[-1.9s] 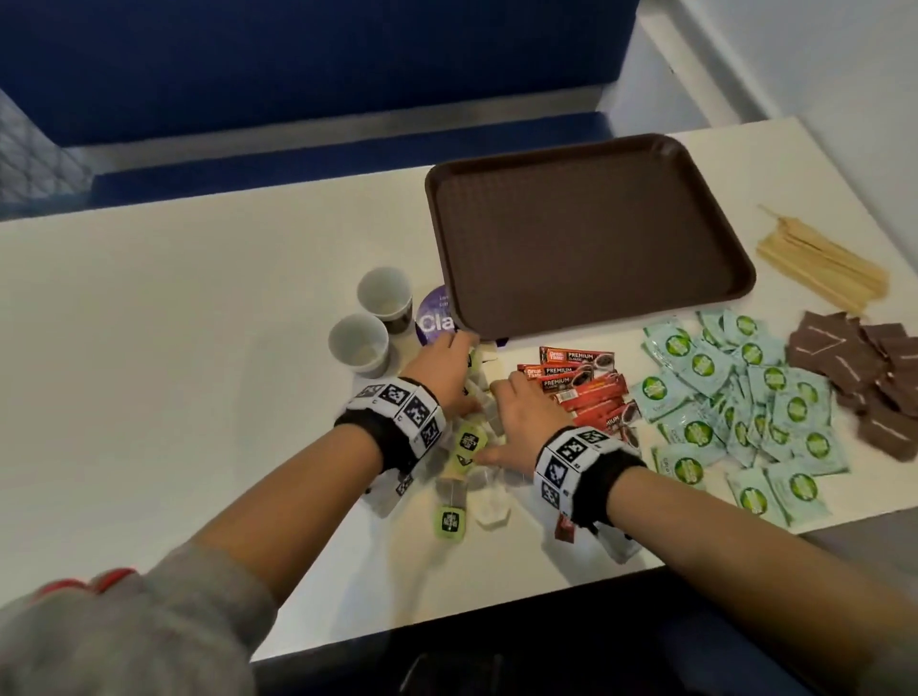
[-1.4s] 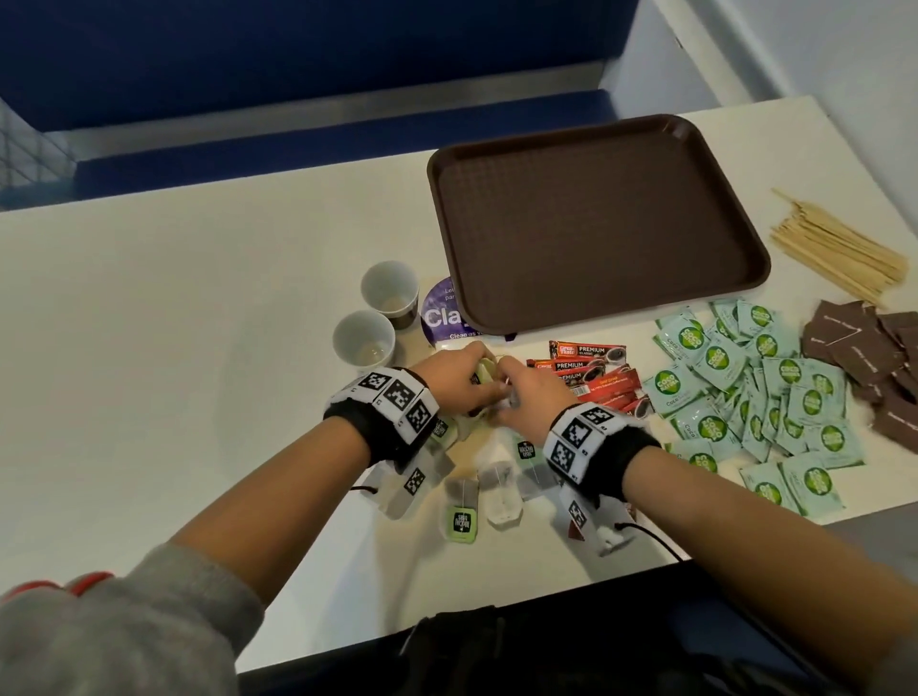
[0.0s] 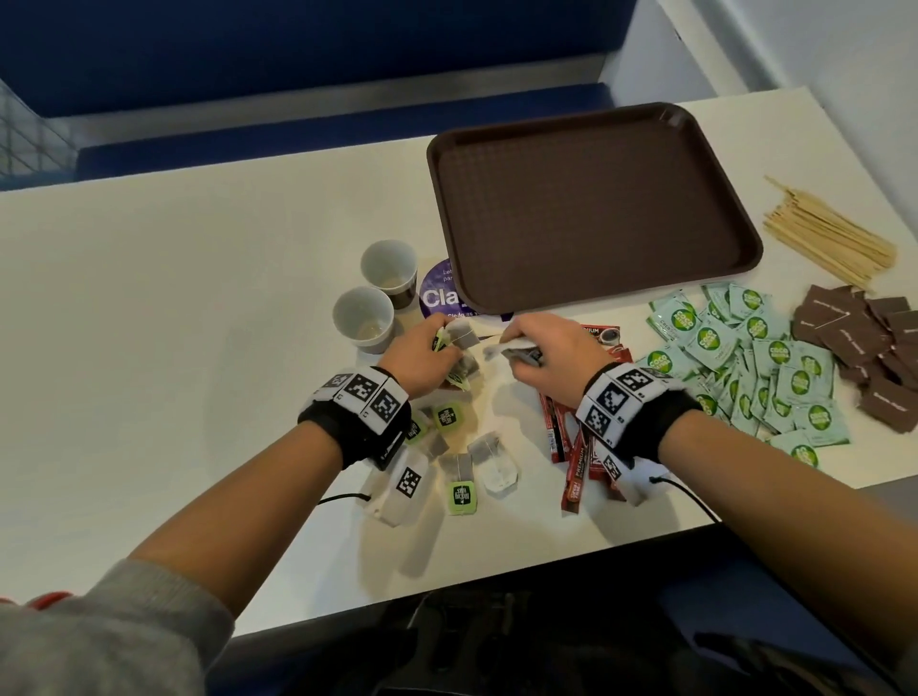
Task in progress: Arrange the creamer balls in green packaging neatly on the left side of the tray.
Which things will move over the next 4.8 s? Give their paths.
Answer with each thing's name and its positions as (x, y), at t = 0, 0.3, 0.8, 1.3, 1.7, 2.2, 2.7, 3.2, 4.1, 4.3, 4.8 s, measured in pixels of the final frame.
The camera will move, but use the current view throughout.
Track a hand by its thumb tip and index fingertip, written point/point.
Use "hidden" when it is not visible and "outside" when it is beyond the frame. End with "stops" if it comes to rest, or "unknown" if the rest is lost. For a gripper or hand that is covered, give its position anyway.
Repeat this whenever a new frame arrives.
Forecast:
bunch of green-tagged tea bags: (458, 350) (488, 324) (515, 279) (510, 231) (491, 202) (475, 181) (473, 188) (470, 187) (469, 184) (462, 184) (463, 179)
green-tagged tea bag: hidden hidden hidden (563, 175) (538, 119) (475, 116) (461, 119) (454, 116) (458, 100) (465, 80) (465, 80)
left hand: (458, 346)/(461, 335) (491, 314)/(506, 315) (529, 285)/(519, 275) (525, 229)/(508, 224) (506, 190)/(488, 198) (483, 171)/(472, 177) (485, 175)/(470, 186) (482, 175)/(469, 183) (478, 169)/(464, 182) (469, 161)/(457, 182) (472, 145)/(465, 177)
right hand: (510, 357)/(502, 343) (510, 328)/(497, 306) (561, 281)/(541, 237) (535, 220)/(537, 212) (517, 149)/(517, 142) (471, 143)/(464, 136) (463, 148)/(461, 133) (457, 140)/(457, 125) (444, 132)/(452, 138) (451, 160)/(462, 182) (491, 185)/(471, 173)

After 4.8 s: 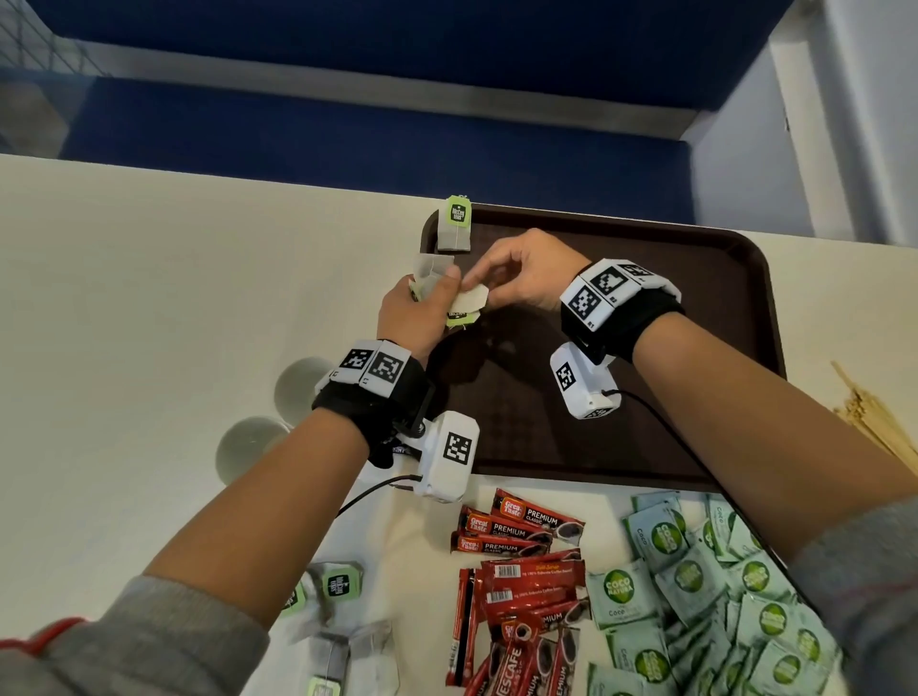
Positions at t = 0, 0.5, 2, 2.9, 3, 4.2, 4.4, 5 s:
bunch of green-tagged tea bags: (446, 290) (455, 295) (417, 265) (413, 263) stops
green-tagged tea bag: (469, 303) (472, 247) hidden (455, 224) (456, 224) (450, 219) stops
green-tagged tea bag: hidden hidden (427, 240) (425, 241) (426, 240) (458, 229) (455, 245) (448, 247)
left hand: (464, 260)/(454, 281) (474, 297)/(456, 279) (433, 255)/(414, 235) (429, 255)/(411, 239) (431, 256)/(413, 239) (437, 262)/(417, 239) stops
right hand: (480, 306)/(459, 285) (486, 239)/(482, 243) (435, 288)/(439, 269) (457, 238)/(471, 220) (456, 241)/(475, 216) (467, 226)/(468, 228) (465, 237)/(465, 241) (454, 248)/(462, 245)

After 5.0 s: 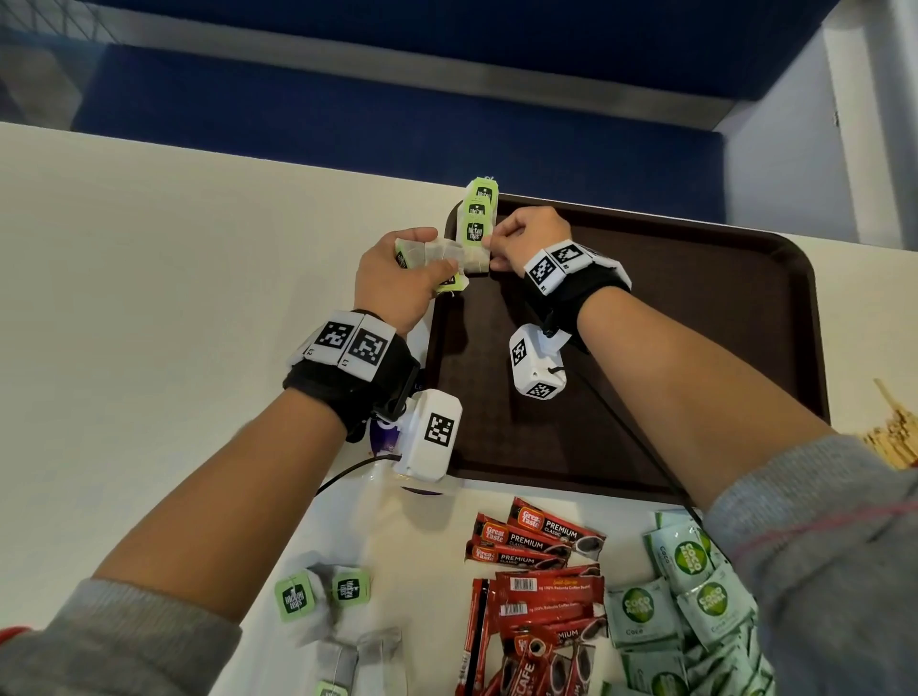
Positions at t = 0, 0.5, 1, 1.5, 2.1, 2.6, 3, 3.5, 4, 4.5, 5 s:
bunch of green-tagged tea bags: (433, 261) (440, 262) (458, 278) (456, 281) (447, 270) (447, 269) (451, 268) (432, 265) (429, 269) hidden hidden
green-tagged tea bag: hidden hidden hidden hidden hidden hidden hidden (476, 255) (479, 288) (477, 285) (471, 285)
left hand: (458, 261)/(439, 231) (465, 268)/(448, 230) (478, 288)/(473, 230) (474, 289)/(455, 223) (463, 279)/(445, 226) (465, 278)/(445, 225) (468, 272)/(449, 223) (474, 266)/(468, 249) (462, 263)/(465, 267) (437, 269)/(440, 244) (439, 274)/(441, 251)
right hand: (479, 242)/(488, 240) (482, 206)/(492, 232) (462, 250)/(467, 244) (469, 255)/(471, 254) (477, 256)/(479, 255) (481, 262)/(493, 245) (471, 224)/(487, 239) (482, 262)/(493, 236) (479, 277)/(479, 271) (482, 282)/(493, 280) (478, 289)/(485, 286)

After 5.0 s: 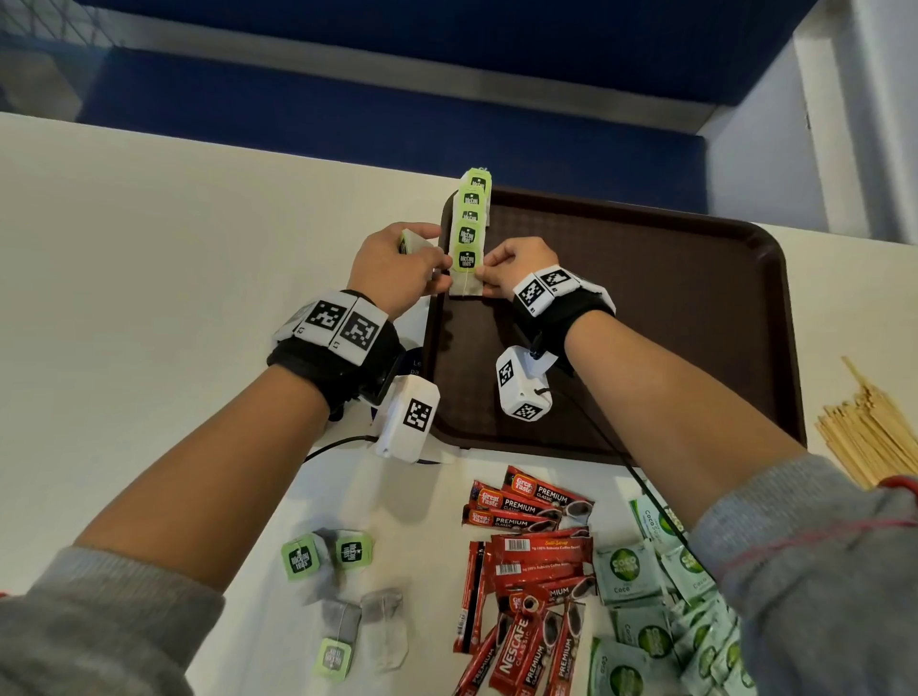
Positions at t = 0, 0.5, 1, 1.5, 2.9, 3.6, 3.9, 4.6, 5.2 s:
green-tagged tea bag: (415, 243) (418, 248) (447, 265) (455, 257) (464, 283) stops
green-tagged tea bag: (383, 629) (383, 629) (383, 629) (383, 629) (383, 629) (383, 629) (383, 629) (386, 598) (382, 544)
green-tagged tea bag: (351, 550) (351, 550) (351, 550) (351, 550) (351, 550) (351, 550) (351, 550) (345, 547) (355, 590)
left hand: (437, 253)/(439, 232) (449, 258)/(434, 233) (473, 287)/(447, 251) (487, 277)/(455, 251) (479, 326)/(462, 301) (467, 392)/(458, 374) (414, 516)/(411, 475) (337, 561)/(342, 524) (353, 640)/(354, 580)
right hand: (473, 272)/(480, 269) (473, 273)/(478, 269) (443, 229)/(454, 253) (458, 259)/(463, 259) (460, 293)/(478, 276) (468, 366)/(470, 347) (419, 510)/(423, 467) (386, 621)/(390, 588) (400, 547)/(398, 537)

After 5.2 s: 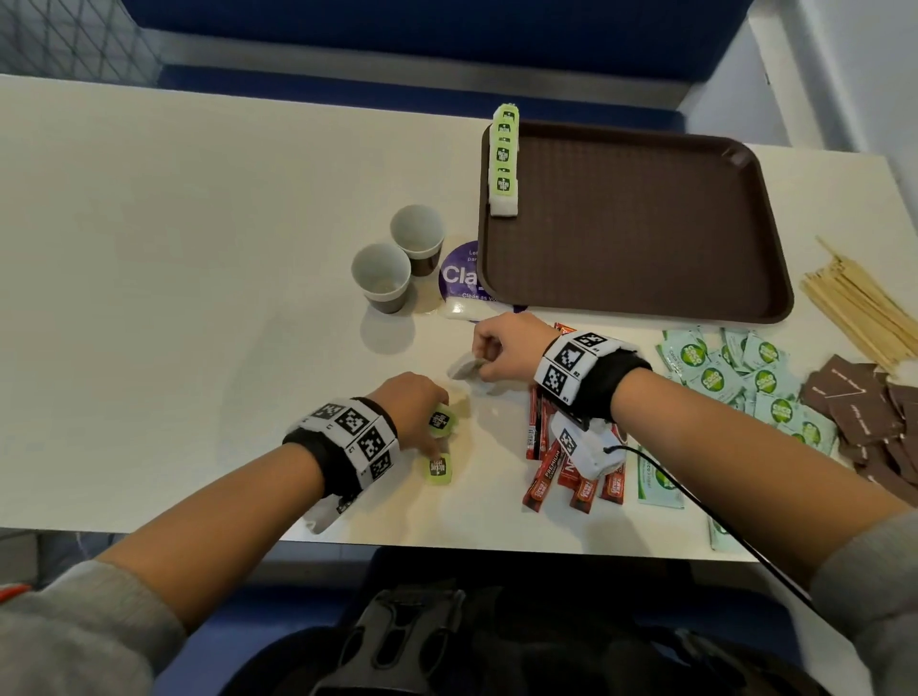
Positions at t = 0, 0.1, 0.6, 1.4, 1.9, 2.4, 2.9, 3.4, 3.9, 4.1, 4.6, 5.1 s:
green-tagged tea bag: (465, 367) (464, 366) (500, 291) (538, 171) (536, 151) (530, 151) (525, 149) (546, 88) stops
green-tagged tea bag: (438, 464) (442, 461) (494, 329) (521, 217) (515, 155) (514, 143) (519, 143) (524, 140) (526, 136) (527, 160) (511, 195) (511, 193)
green-tagged tea bag: (440, 420) (443, 421) (464, 313) (487, 207) (482, 160) (477, 152) (480, 160) (481, 168) (485, 176) (471, 166) (466, 166) (472, 171)
left hand: (444, 453)/(438, 418) (450, 447)/(440, 418) (491, 335)/(493, 277) (515, 201)/(509, 206) (500, 156)/(496, 153) (497, 149)/(492, 148) (498, 153)/(494, 154) (498, 165)/(496, 158) (506, 166)/(491, 172) (486, 159)/(477, 164) (477, 158)/(473, 163) (486, 162)/(477, 169)
right hand: (479, 371)/(477, 361) (478, 367)/(472, 357) (502, 279)/(493, 269) (523, 210)/(523, 219) (520, 194)/(524, 198) (512, 208)/(521, 199) (507, 211)/(521, 190) (502, 172)/(509, 169) (513, 171)/(518, 171) (519, 190)/(520, 188) (509, 220)/(515, 214) (503, 225)/(519, 209)

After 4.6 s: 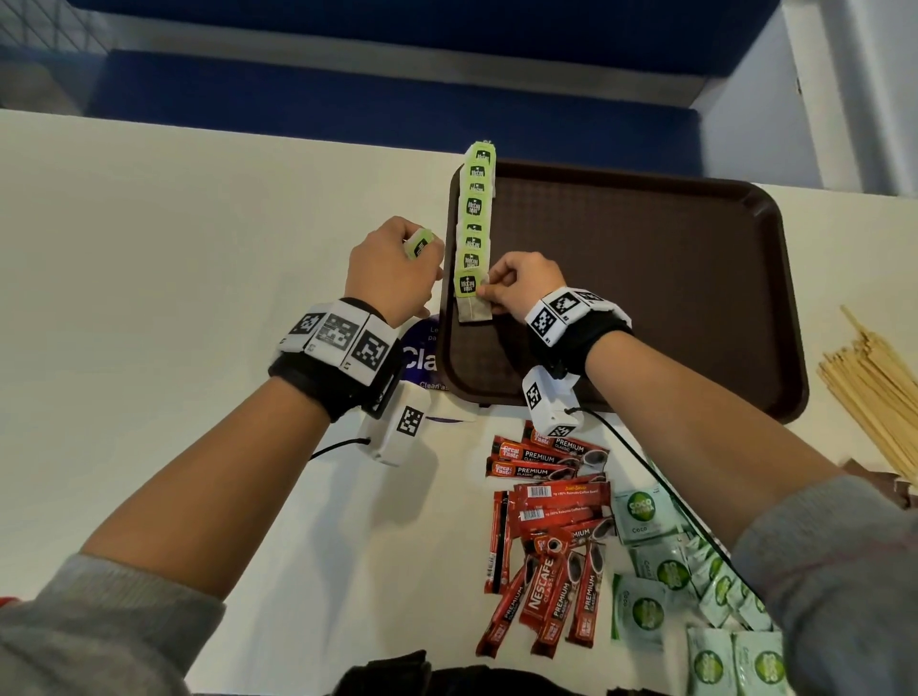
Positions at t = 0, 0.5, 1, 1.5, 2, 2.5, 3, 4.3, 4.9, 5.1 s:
green-tagged tea bag: (419, 244) (426, 250) (446, 267) (463, 262) (472, 297) (472, 309) stops
green-tagged tea bag: hidden hidden hidden hidden hidden hidden hidden (472, 259) (475, 322) (471, 339)
left hand: (432, 236)/(429, 237) (442, 240)/(434, 244) (473, 267)/(449, 238) (464, 267)/(453, 276) (448, 251)/(437, 253) (452, 255)/(440, 257) (454, 252)/(444, 260) (450, 241)/(449, 244) (469, 303)/(465, 269) (469, 329)/(469, 307)
right hand: (478, 289)/(485, 283) (471, 295)/(491, 275) (441, 262)/(453, 268) (461, 263)/(463, 250) (474, 289)/(476, 290) (473, 304)/(480, 302) (468, 316)/(486, 286) (461, 279)/(471, 257) (475, 322)/(481, 324) (476, 327)/(478, 334)

